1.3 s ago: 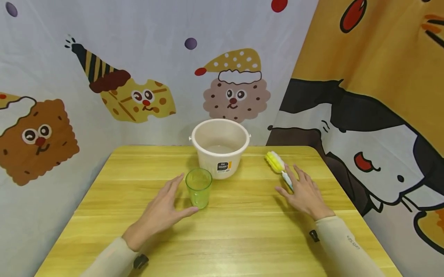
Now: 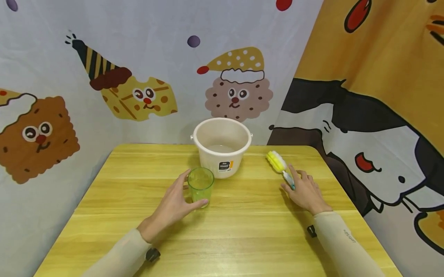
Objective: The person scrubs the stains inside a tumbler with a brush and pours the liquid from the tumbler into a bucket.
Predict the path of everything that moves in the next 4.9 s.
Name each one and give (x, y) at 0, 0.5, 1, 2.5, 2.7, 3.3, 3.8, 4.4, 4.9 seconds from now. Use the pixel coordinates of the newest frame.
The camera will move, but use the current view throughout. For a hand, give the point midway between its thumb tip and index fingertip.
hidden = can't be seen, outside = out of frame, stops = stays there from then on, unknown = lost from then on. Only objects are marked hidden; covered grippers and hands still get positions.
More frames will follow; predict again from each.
right hand: (287, 175) (288, 174) (291, 176) (289, 183) (290, 184) (291, 184) (293, 181) (293, 175) (293, 175)

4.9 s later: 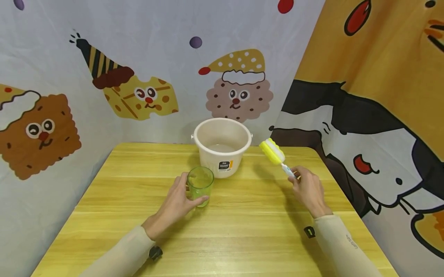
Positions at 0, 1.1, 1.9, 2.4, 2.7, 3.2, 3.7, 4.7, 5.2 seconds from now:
yellow sponge brush with teal and white handle: (291, 174) (287, 170) (278, 172) (276, 172) (274, 171) (269, 170) (262, 168) (241, 167) (232, 162)
right hand: (292, 175) (289, 171) (279, 173) (275, 174) (273, 173) (271, 171) (266, 170) (248, 166) (243, 157)

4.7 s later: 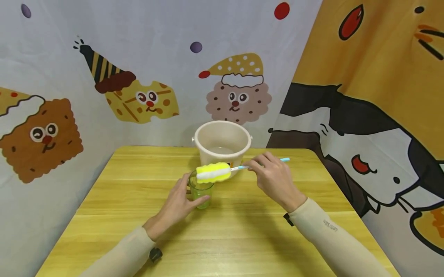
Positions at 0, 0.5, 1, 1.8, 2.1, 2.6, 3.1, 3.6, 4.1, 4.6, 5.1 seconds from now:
yellow sponge brush with teal and white handle: (241, 168) (233, 163) (228, 162) (215, 159) (211, 162) (209, 166) (208, 168) (208, 170) (209, 168) (209, 164) (205, 164)
right hand: (248, 166) (243, 157) (235, 156) (216, 159) (212, 162) (211, 165) (210, 168) (211, 170) (210, 168) (211, 165) (211, 161)

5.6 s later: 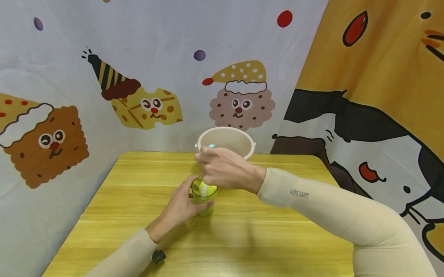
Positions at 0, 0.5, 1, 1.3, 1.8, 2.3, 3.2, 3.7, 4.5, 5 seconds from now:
yellow sponge brush with teal and white handle: (207, 169) (210, 169) (214, 170) (217, 172) (216, 172) (209, 170) (209, 169) (212, 171) (214, 174) (216, 181)
right hand: (212, 169) (216, 172) (215, 175) (216, 178) (213, 178) (212, 169) (211, 173) (212, 179) (210, 181) (213, 183)

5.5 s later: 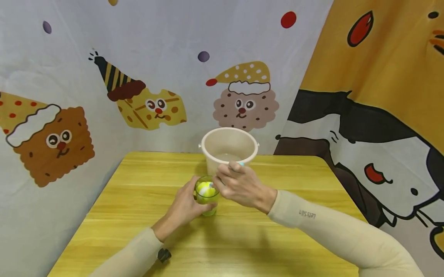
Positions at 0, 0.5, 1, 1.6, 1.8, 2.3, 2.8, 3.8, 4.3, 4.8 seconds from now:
yellow sponge brush with teal and white handle: (219, 178) (215, 175) (210, 170) (210, 168) (212, 167) (214, 167) (216, 168) (225, 165) (229, 166) (231, 169)

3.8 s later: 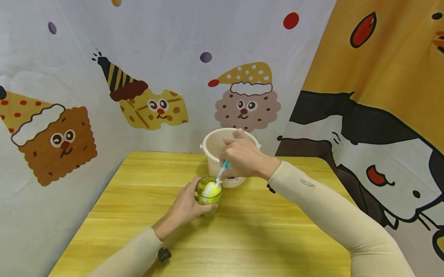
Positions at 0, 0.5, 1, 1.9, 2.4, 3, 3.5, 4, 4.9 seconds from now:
yellow sponge brush with teal and white handle: (226, 165) (231, 167) (233, 170) (231, 173) (227, 174) (224, 172) (220, 168) (215, 165) (216, 162)
right hand: (223, 175) (226, 175) (228, 176) (227, 173) (227, 176) (223, 172) (223, 167) (216, 165) (216, 169)

